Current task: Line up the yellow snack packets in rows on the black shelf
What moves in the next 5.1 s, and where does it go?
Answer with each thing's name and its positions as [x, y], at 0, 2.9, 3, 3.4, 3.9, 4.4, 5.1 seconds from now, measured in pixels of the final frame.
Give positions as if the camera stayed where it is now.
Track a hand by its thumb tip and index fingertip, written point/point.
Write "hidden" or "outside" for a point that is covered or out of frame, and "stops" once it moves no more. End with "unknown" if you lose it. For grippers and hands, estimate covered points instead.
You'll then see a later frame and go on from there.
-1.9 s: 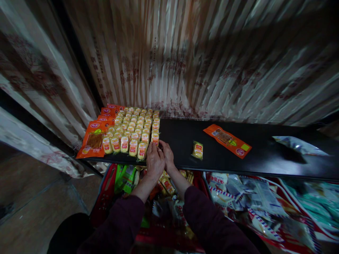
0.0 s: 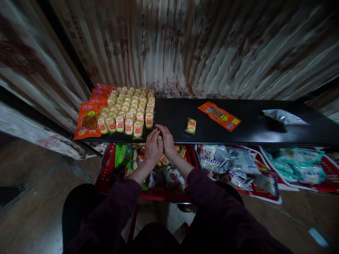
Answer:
left hand: [159, 137]/[161, 131] [154, 165]/[153, 157] [155, 164]/[154, 156] [154, 166]/[152, 157] [155, 166]/[152, 156] [155, 169]/[153, 158] [157, 167]/[155, 159]
right hand: [159, 134]/[154, 126] [159, 163]/[154, 158] [159, 162]/[154, 158] [157, 161]/[155, 155] [158, 163]/[156, 158] [159, 165]/[157, 159] [160, 167]/[160, 160]

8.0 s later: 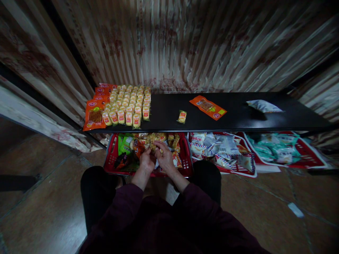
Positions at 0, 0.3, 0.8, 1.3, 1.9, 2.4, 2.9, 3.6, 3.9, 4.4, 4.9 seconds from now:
yellow snack packet with red label: [153, 147] [153, 146] [152, 145] [153, 143] [154, 144] [154, 143] [152, 141] [150, 124] [149, 118] stops
left hand: [152, 149]/[151, 146] [152, 149]/[151, 146] [151, 149]/[148, 144] [153, 149]/[150, 144] [153, 150]/[152, 144] [154, 152]/[153, 145] [153, 149]/[151, 143] [151, 134]/[149, 127] [148, 127]/[148, 120] [146, 124]/[147, 118] [146, 124]/[146, 118]

